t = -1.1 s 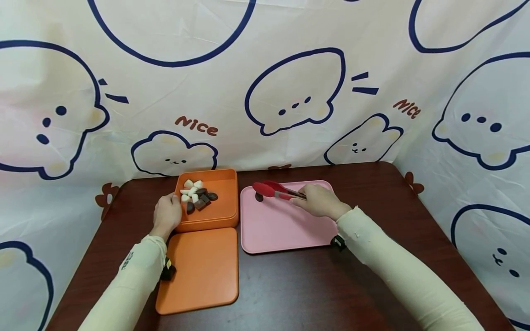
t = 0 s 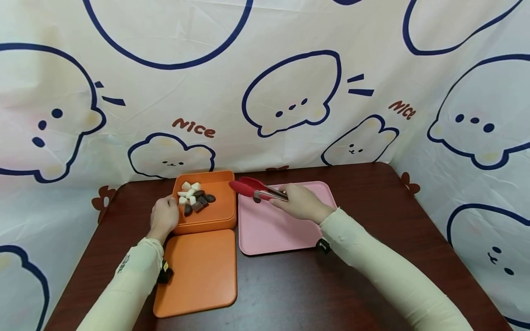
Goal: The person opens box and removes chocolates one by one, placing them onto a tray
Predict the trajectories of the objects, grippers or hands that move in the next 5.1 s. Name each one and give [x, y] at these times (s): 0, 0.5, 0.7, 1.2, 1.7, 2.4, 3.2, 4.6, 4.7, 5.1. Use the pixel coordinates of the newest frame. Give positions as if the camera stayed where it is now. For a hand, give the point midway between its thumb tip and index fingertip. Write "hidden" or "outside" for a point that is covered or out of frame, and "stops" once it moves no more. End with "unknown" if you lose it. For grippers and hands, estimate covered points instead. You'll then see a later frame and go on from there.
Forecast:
red-tipped metal tongs: [257, 190] [240, 194] [235, 195] [228, 196] [225, 198] [221, 202] [221, 202] [227, 198] [230, 198] [239, 200]
oval chocolate: [210, 199] [210, 199] [210, 199] [210, 199] [210, 199] [210, 199] [208, 198] [210, 193] [212, 193] [220, 195]
right hand: [268, 201] [253, 204] [249, 206] [239, 204] [235, 205] [229, 212] [229, 212] [239, 207] [241, 208] [249, 208]

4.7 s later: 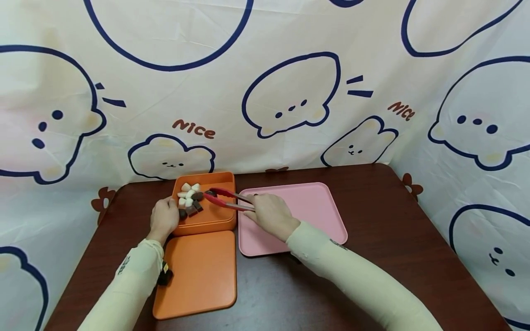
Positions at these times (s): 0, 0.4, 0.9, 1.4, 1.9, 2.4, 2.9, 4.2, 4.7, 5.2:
red-tipped metal tongs: [229, 200] [238, 201] [250, 202] [268, 201] [283, 201] [286, 203] [285, 203] [259, 200] [242, 202] [227, 206]
oval chocolate: [212, 194] [220, 196] [231, 194] [248, 191] [264, 193] [268, 196] stops
right hand: [241, 209] [249, 209] [262, 212] [278, 211] [293, 212] [296, 215] [293, 214] [272, 213] [255, 212] [242, 216]

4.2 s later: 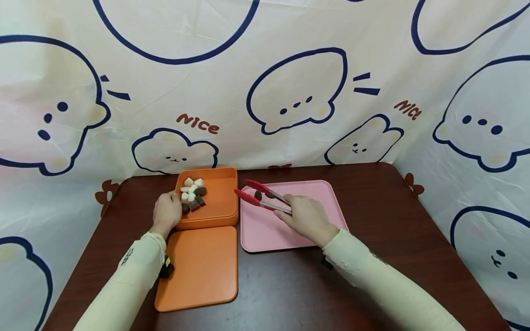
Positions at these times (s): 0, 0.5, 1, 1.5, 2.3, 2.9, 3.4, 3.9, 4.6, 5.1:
red-tipped metal tongs: [263, 197] [245, 198] [230, 202] [219, 204] [218, 205] [220, 203] [220, 204] [226, 205] [236, 206] [249, 206]
rectangular dark chocolate: [200, 201] [200, 201] [200, 201] [200, 200] [199, 199] [200, 197] [199, 195] [203, 195] [212, 195] [223, 193]
right hand: [275, 210] [258, 209] [245, 213] [233, 215] [230, 215] [231, 214] [233, 215] [241, 216] [251, 217] [263, 218]

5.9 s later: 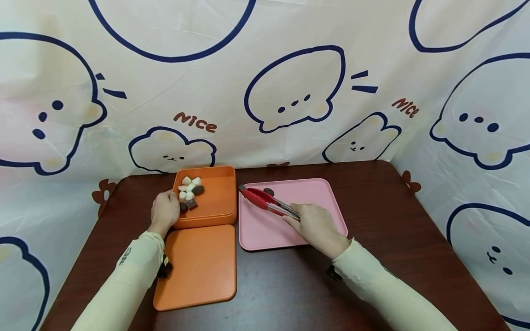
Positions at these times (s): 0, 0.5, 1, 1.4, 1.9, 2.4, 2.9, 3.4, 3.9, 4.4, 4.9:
red-tipped metal tongs: [268, 202] [283, 200] [299, 200] [301, 202] [304, 202] [305, 200] [302, 196] [291, 193] [281, 193] [263, 193] [246, 193]
rectangular dark chocolate: [242, 188] [258, 186] [275, 186] [278, 190] stops
right hand: [282, 219] [294, 216] [309, 219] [312, 221] [314, 220] [316, 219] [311, 212] [300, 209] [289, 209] [274, 208] [258, 207]

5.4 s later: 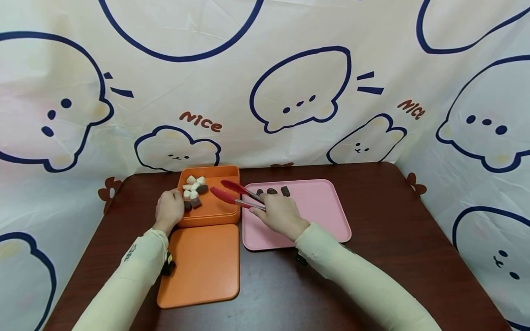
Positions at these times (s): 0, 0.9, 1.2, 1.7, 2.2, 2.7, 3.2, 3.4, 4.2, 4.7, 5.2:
red-tipped metal tongs: [238, 196] [216, 205] [213, 205] [214, 204] [217, 205] [218, 201] [225, 202] [230, 200] [250, 202] [260, 205] [274, 207]
square brown chocolate: [195, 203] [195, 203] [195, 203] [195, 203] [200, 198] [199, 194] [204, 192] [208, 190] [227, 191] [237, 193] [249, 195]
right hand: [249, 207] [229, 214] [228, 215] [228, 212] [230, 211] [232, 210] [237, 211] [242, 210] [262, 214] [274, 220] [286, 222]

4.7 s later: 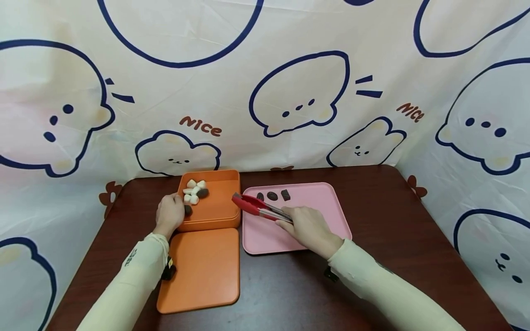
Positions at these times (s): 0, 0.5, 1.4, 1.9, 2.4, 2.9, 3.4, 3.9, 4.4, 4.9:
red-tipped metal tongs: [260, 208] [273, 211] [300, 209] [312, 206] [316, 204] [314, 205] [315, 203] [320, 200] stops
square brown chocolate: [237, 196] [249, 198] [277, 194] [291, 190] [295, 189] [294, 191] [293, 192] [296, 191] stops
right hand: [274, 223] [286, 225] [310, 224] [323, 222] [328, 222] [324, 220] [326, 221] [328, 216] stops

